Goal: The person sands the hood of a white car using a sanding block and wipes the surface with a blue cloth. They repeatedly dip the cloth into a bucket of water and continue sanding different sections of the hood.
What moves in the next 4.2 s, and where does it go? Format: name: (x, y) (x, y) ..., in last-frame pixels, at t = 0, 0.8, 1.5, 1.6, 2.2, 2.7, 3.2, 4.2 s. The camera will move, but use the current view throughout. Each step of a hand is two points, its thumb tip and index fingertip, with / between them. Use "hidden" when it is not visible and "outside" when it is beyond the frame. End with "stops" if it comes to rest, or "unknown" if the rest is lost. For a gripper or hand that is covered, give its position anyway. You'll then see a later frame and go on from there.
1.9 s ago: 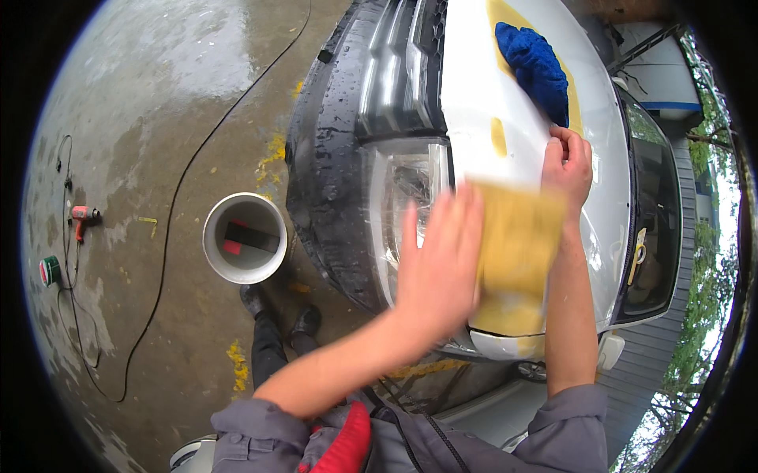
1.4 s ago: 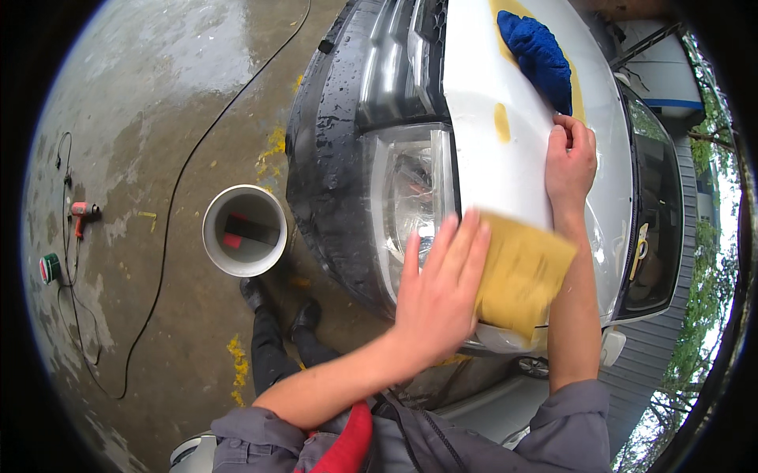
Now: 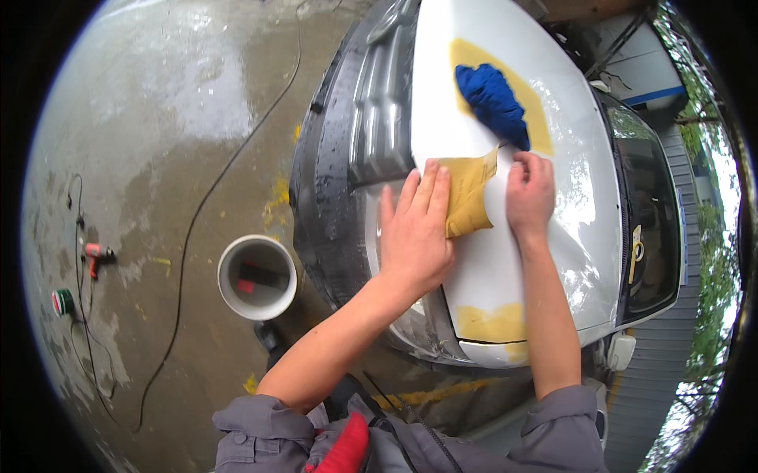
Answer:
yellow-backed black sandpaper sheet: (459, 197) (570, 269) (558, 330) (568, 342) hidden hidden (555, 318) (573, 306)
blue cloth: (494, 103) (494, 103) (307, 247) (260, 271) (256, 268) (253, 287) (304, 177) (554, 240)
left hand: (435, 228)/(440, 169) (552, 279)/(520, 277) (301, 232)/(300, 234) (259, 258)/(256, 264) (260, 288)/(255, 272) (247, 289)/(245, 285) (279, 189)/(298, 165) (542, 238)/(554, 229)
right hand: (517, 166)/(516, 159) (578, 274)/(579, 258) (565, 331)/(567, 328) (573, 341)/(574, 339) unknown

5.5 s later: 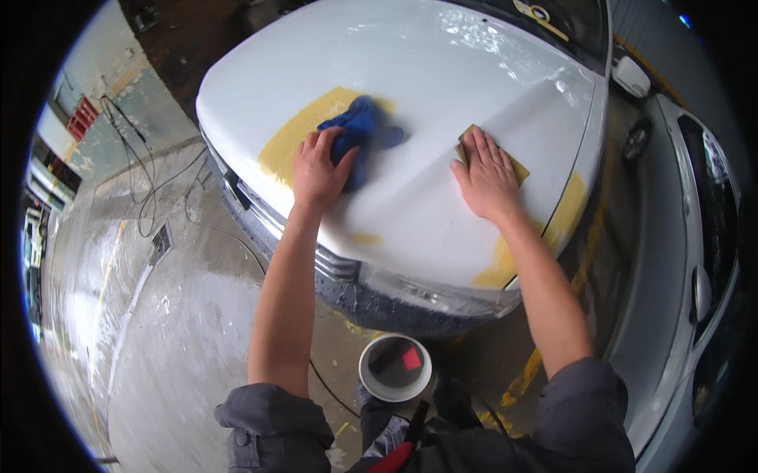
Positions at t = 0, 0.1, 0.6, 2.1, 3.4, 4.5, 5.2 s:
yellow-backed black sandpaper sheet: (490, 160) (410, 230) (428, 206) (403, 194) (466, 190) (420, 232) (470, 197)
blue cloth: (353, 132) (345, 140) (336, 137) (321, 135) (337, 139) (345, 151) (350, 147)
left hand: (351, 154)/(338, 133) (346, 159)/(333, 139) (333, 155)/(319, 139) (331, 152)/(315, 137) (347, 151)/(332, 127) (347, 166)/(333, 136) (351, 162)/(336, 131)
right hand: (440, 173)/(455, 149) (369, 249)/(382, 214) (391, 215)/(405, 188) (379, 198)/(381, 180) (432, 178)/(455, 158) (376, 239)/(398, 203) (429, 189)/(453, 167)

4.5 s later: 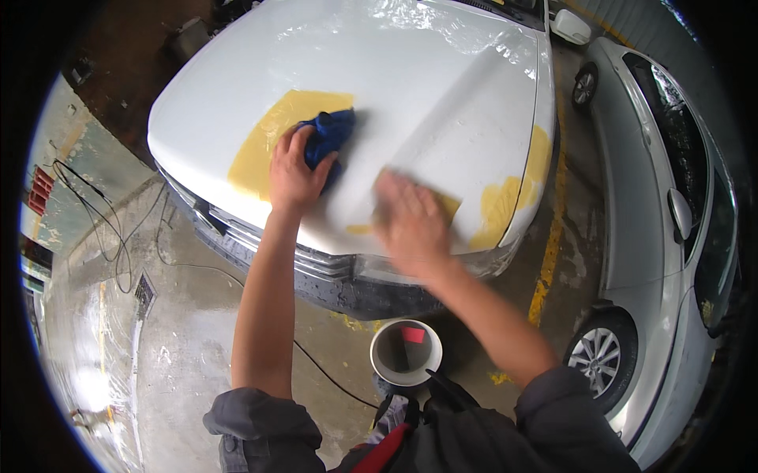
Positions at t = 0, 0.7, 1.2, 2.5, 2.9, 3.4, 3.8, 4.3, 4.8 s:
yellow-backed black sandpaper sheet: (417, 205) (457, 161) (438, 192) (407, 188) (403, 182) (409, 208) (405, 222) (461, 147) (522, 92)
blue cloth: (324, 140) (329, 135) (324, 135) (319, 137) (316, 138) (323, 135) (326, 136) (312, 140) (350, 126)
left hand: (329, 154)/(309, 127) (333, 149)/(312, 121) (328, 153)/(307, 126) (325, 160)/(304, 131) (321, 164)/(300, 135) (329, 156)/(307, 128) (333, 156)/(311, 127) (315, 161)/(295, 133) (364, 148)/(338, 101)
right hand: (374, 220)/(388, 181) (417, 161)/(434, 136) (399, 200)/(413, 172) (374, 209)/(376, 167) (373, 204)/(373, 164) (381, 233)/(375, 196) (374, 245)/(369, 210) (426, 144)/(435, 127) (494, 86)/(502, 71)

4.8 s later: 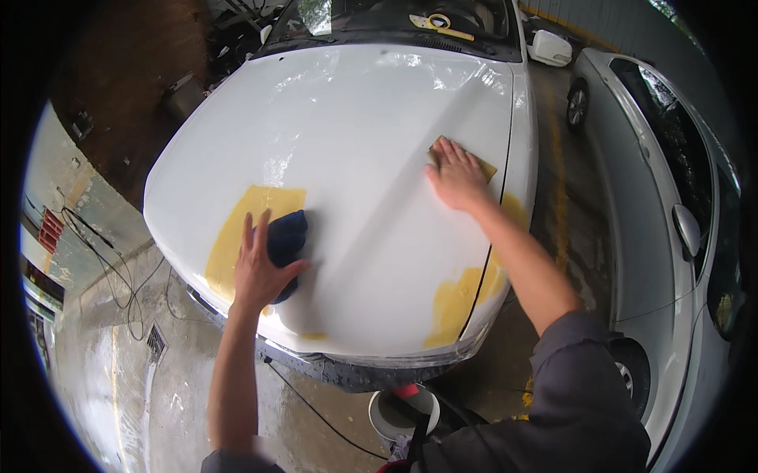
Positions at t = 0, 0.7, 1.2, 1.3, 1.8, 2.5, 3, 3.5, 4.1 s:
yellow-backed black sandpaper sheet: (462, 164) (416, 194) (396, 216) (441, 153) (419, 178) (453, 153) (456, 171) (411, 234) (471, 154)
blue cloth: (284, 240) (365, 152) (267, 237) (278, 227) (272, 232) (272, 230) (278, 227) (266, 235) (275, 227)
left hand: (301, 260)/(269, 217) (388, 134)/(379, 124) (279, 250)/(265, 222) (287, 242)/(275, 214) (282, 244)/(268, 219) (282, 240)/(269, 215) (284, 244)/(272, 219) (271, 246)/(260, 222) (280, 240)/(270, 215)
right hand: (428, 166)/(438, 144) (378, 206)/(380, 184) (373, 235)/(366, 214) (414, 159)/(413, 141) (386, 187)/(394, 163) (426, 157)/(430, 138) (425, 173)/(432, 156) (381, 254)/(381, 223) (445, 154)/(447, 136)

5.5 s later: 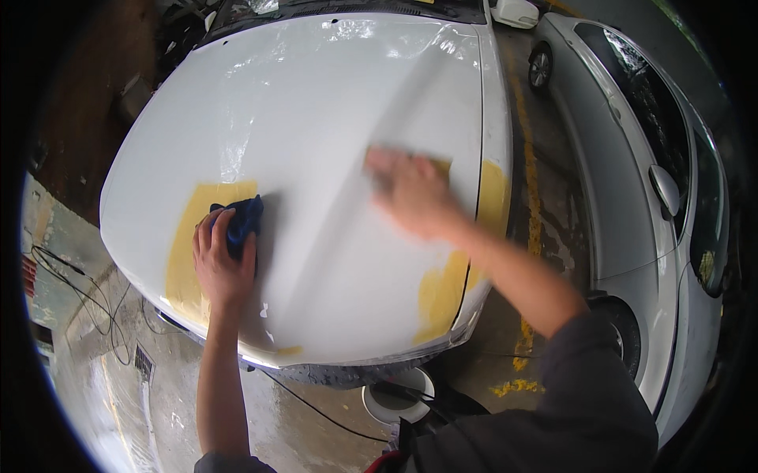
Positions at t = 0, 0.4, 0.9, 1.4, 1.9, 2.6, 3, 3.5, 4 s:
yellow-backed black sandpaper sheet: (409, 175) (414, 151) (364, 211) (362, 189) (387, 158) (368, 221) (402, 177) (380, 194) (417, 124)
blue cloth: (240, 223) (241, 222) (236, 228) (235, 225) (241, 223) (234, 226) (241, 221) (226, 217) (364, 111)
left hand: (245, 237)/(229, 211) (249, 237)/(233, 209) (244, 241)/(227, 215) (245, 238)/(227, 212) (250, 232)/(232, 207) (243, 239)/(226, 214) (247, 232)/(231, 207) (233, 211)/(215, 200) (385, 105)/(371, 100)
right hand: (377, 197)/(375, 169) (376, 164)/(383, 137) (341, 247)/(329, 209) (326, 209)/(332, 173) (348, 167)/(358, 140) (339, 253)/(339, 208) (367, 191)/(374, 160) (368, 239)/(343, 207) (410, 153)/(387, 135)

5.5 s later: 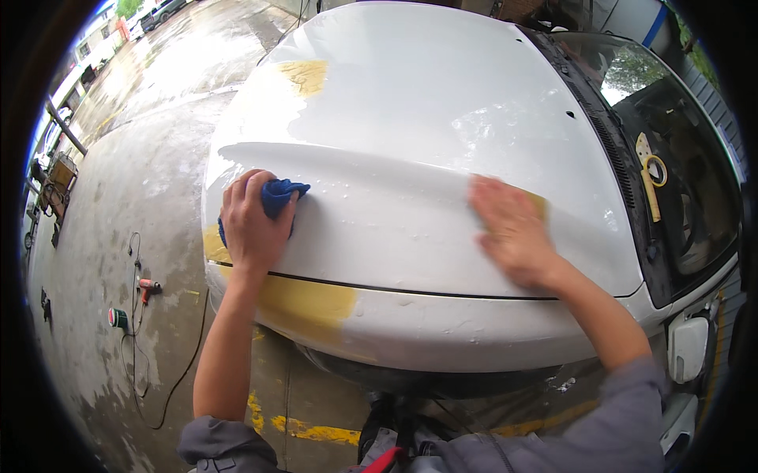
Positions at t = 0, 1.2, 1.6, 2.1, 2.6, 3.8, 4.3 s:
yellow-backed black sandpaper sheet: (508, 210) (391, 234) (396, 266) (384, 254) (389, 259) (422, 271) (532, 254)
blue cloth: (274, 199) (289, 188) (286, 187) (291, 185) (282, 185) (278, 189) (271, 194)
left hand: (289, 196)/(272, 178) (298, 185)/(280, 166) (297, 183)/(279, 165) (301, 181)/(283, 162) (294, 180)/(276, 164) (286, 184)/(266, 168) (276, 187)/(261, 171)
right hand: (478, 235)/(471, 189) (375, 276)/(356, 226) (380, 315)/(348, 267) (358, 293)/(334, 247) (373, 300)/(343, 256) (408, 310)/(379, 264) (500, 294)/(499, 242)

